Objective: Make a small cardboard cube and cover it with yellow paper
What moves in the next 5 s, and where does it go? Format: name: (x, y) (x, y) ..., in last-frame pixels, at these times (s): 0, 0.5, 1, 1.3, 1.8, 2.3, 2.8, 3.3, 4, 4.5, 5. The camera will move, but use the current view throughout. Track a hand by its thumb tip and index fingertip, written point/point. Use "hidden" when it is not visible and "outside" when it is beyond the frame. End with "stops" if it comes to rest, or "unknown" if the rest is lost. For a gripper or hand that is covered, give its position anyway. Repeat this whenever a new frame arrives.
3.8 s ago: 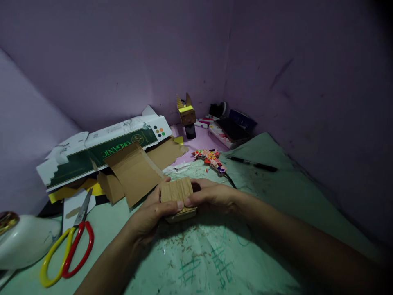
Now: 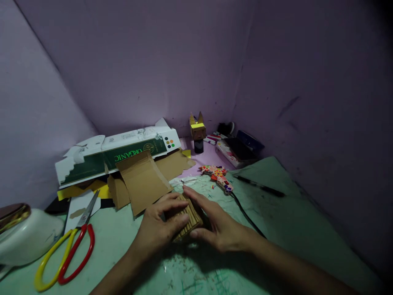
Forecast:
small cardboard cube: (187, 218) (185, 219) (184, 219) (188, 218) (190, 220) (191, 220) (187, 202) (190, 207) (182, 208) (184, 199) (193, 210)
left hand: (188, 216)/(191, 206) (189, 219)/(184, 214) (192, 219)/(184, 216) (190, 217)/(181, 215) (192, 219)/(181, 216) (195, 224)/(185, 216) (191, 224)/(177, 183) (191, 230)/(179, 189) (174, 197)/(183, 191) (189, 216)/(169, 182) (166, 197)/(166, 178)
right hand: (191, 238)/(183, 190) (189, 237)/(183, 193) (188, 238)/(180, 194) (184, 247)/(179, 198) (185, 247)/(178, 202) (186, 245)/(179, 202) (196, 225)/(191, 180) (192, 230)/(188, 189) (191, 235)/(188, 180) (188, 233)/(196, 183) (211, 203)/(207, 174)

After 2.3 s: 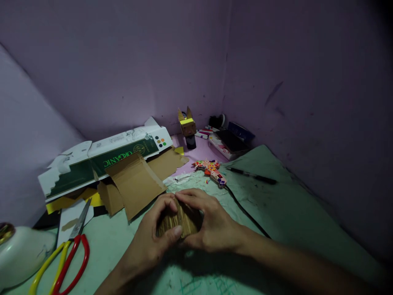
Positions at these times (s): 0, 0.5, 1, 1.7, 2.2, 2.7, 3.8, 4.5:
small cardboard cube: (181, 220) (178, 202) (182, 206) (172, 209) (176, 198) (185, 209) (190, 214) (180, 213)
left hand: (185, 224)/(176, 216) (184, 223)/(169, 183) (186, 229)/(172, 188) (164, 198)/(175, 191) (182, 215)/(161, 182) (154, 200)/(157, 179) (147, 198)/(155, 184) (175, 202)/(165, 187)
right hand: (179, 245)/(168, 203) (187, 224)/(181, 178) (185, 229)/(180, 188) (184, 235)/(178, 179) (183, 232)/(187, 181) (201, 200)/(198, 170) (199, 186)/(187, 176) (195, 195)/(183, 178)

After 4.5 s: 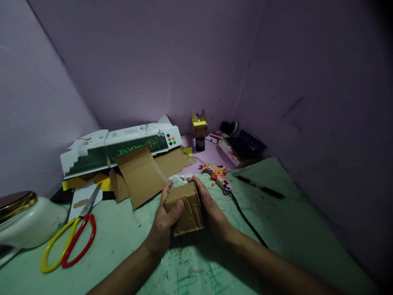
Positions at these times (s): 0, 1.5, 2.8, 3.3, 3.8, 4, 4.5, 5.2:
flattened green and white ORGANIC carton: (122, 147) (122, 147) (122, 147) (122, 147) (124, 144) (128, 138) (130, 145) (130, 145)
scissors with red and yellow handles: (80, 223) hidden (50, 238) (55, 255) (52, 257) (47, 258) (57, 254) (92, 246)

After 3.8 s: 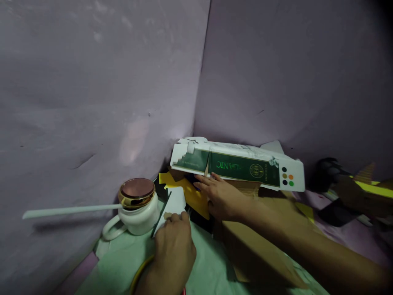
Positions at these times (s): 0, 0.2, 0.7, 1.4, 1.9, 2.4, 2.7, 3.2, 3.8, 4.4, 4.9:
yellow paper strip: hidden hidden hidden hidden hidden hidden (190, 153) (190, 153) (180, 158) (172, 161) (158, 168)
flattened green and white ORGANIC carton: (236, 166) (243, 160) (240, 168) (240, 168) (240, 168) (240, 168) (261, 154) (257, 159) (248, 170) (252, 162) (253, 163)
scissors with red and yellow handles: (147, 265) (145, 267) (149, 264) (181, 286) stops
left hand: (179, 236)/(183, 224) (190, 225)/(190, 218) (187, 229)/(188, 217) (188, 224)/(185, 219) (182, 231)/(184, 220) (199, 241)/(197, 234) unknown
right hand: (213, 204)/(194, 185) (217, 192)/(197, 179) (190, 198)/(194, 193) (203, 195)/(201, 195) (192, 183)/(192, 185) (204, 178)/(199, 153) (221, 144)/(215, 129) (218, 155)/(212, 141) (199, 178)/(198, 180) (186, 162)/(193, 158) (177, 153)/(178, 157)

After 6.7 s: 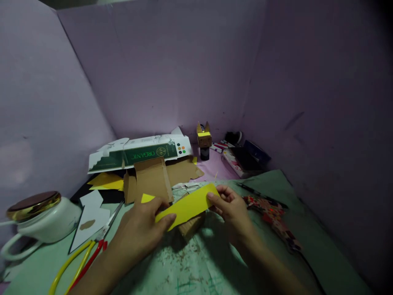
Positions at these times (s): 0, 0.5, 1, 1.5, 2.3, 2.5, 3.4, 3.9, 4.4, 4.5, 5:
small cardboard cube: (190, 227) (190, 227) (190, 227) (197, 211) (214, 189) (202, 205) (227, 192) (223, 198) (209, 206) (206, 212) (193, 229)
yellow paper strip: (184, 207) (178, 226) (176, 220) (168, 217) (171, 221) stops
creased brown cardboard sheet: (152, 180) (152, 180) (152, 180) (152, 180) (152, 180) (152, 180) (156, 176) (151, 182) (146, 185) stops
left hand: (171, 212)/(169, 210) (178, 225)/(171, 234) (180, 216)/(176, 225) (162, 218)/(168, 223) (178, 180)/(183, 176) (175, 180)/(183, 178) (189, 199)/(195, 187) (154, 210)/(165, 196) (140, 213)/(148, 194) (158, 201)/(159, 182) (183, 190)/(195, 195)
right hand: (206, 193)/(215, 193) (195, 202)/(201, 201) (206, 202)/(214, 208) (197, 236)/(203, 190) (210, 210)/(226, 178) (203, 233)/(208, 187) (233, 181)/(232, 178) (227, 186)/(228, 182) (211, 195)/(212, 191) (205, 201)/(206, 195) (202, 203)/(193, 208)

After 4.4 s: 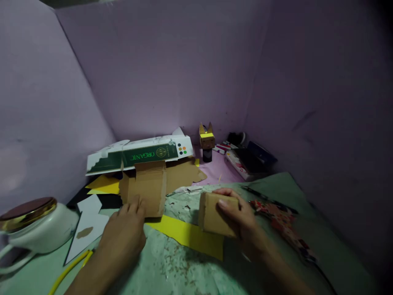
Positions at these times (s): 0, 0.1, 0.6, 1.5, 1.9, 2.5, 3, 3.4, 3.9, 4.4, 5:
small cardboard cube: (219, 214) (215, 221) (201, 240) (192, 231) (205, 211) (207, 208) (206, 209) (205, 212) (196, 206) (198, 213) (190, 214)
colorful patterned glue gun: (281, 221) (281, 221) (281, 221) (281, 221) (281, 221) (281, 221) (281, 221) (281, 221) (278, 218) (250, 210) (225, 212)
left hand: (142, 220)/(150, 198) (161, 207)/(162, 186) (188, 194)/(200, 200) (181, 193)/(190, 197) (181, 191)/(185, 194) (191, 207)/(190, 215) (188, 206)/(188, 216) (194, 233)/(193, 189) (191, 220)/(187, 186) (192, 231)/(192, 189) (186, 227)/(193, 192)
right hand: (220, 201)/(219, 197) (214, 208)/(213, 200) (210, 210)/(199, 214) (204, 207)/(197, 205) (202, 219)/(212, 189) (205, 217)/(215, 187) (205, 217)/(210, 190) (208, 217)/(210, 189) (276, 227)/(276, 228) (251, 226)/(242, 224) (223, 229)/(212, 223)

